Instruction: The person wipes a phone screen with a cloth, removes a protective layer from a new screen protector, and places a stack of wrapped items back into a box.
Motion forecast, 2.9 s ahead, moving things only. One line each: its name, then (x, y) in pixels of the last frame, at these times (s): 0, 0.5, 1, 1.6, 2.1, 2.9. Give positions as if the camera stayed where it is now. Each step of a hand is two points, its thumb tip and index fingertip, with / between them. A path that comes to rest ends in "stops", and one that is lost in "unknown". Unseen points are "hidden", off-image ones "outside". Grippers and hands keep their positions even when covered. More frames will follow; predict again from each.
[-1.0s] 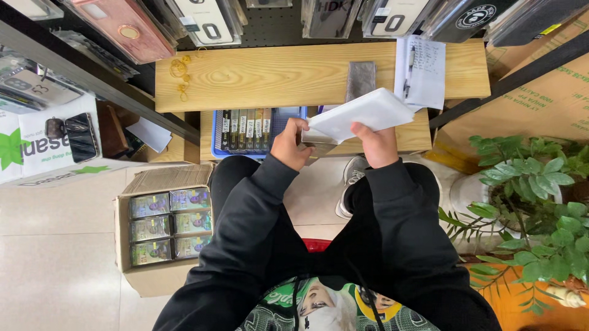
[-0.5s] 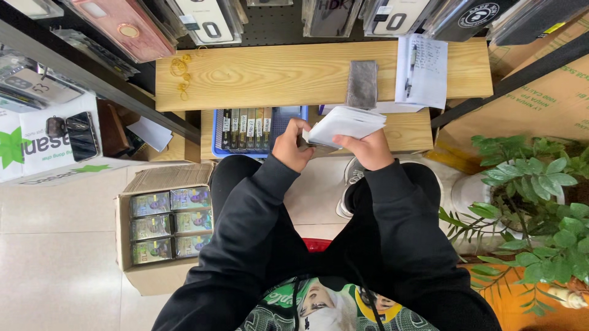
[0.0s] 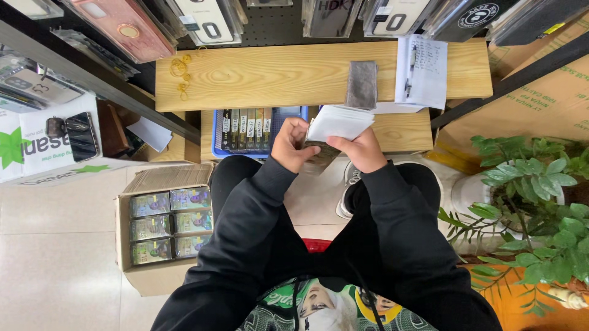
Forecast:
stack of white wrapped screen protectors: (338, 125) (319, 124) (300, 122) (290, 135) (292, 134) (290, 125)
dark screen protector box: (318, 157) (314, 154) (303, 142) (299, 146) (299, 145) (301, 136)
left hand: (321, 148)/(308, 127) (315, 139)/(299, 119) (300, 135)/(274, 112) (281, 129)/(277, 123) (285, 127)/(281, 119) (279, 117)/(282, 117)
right hand: (327, 139)/(328, 121) (330, 126)/(334, 103) (321, 127)/(311, 134) (313, 133)/(310, 136) (311, 129)/(310, 133) (323, 119)/(323, 130)

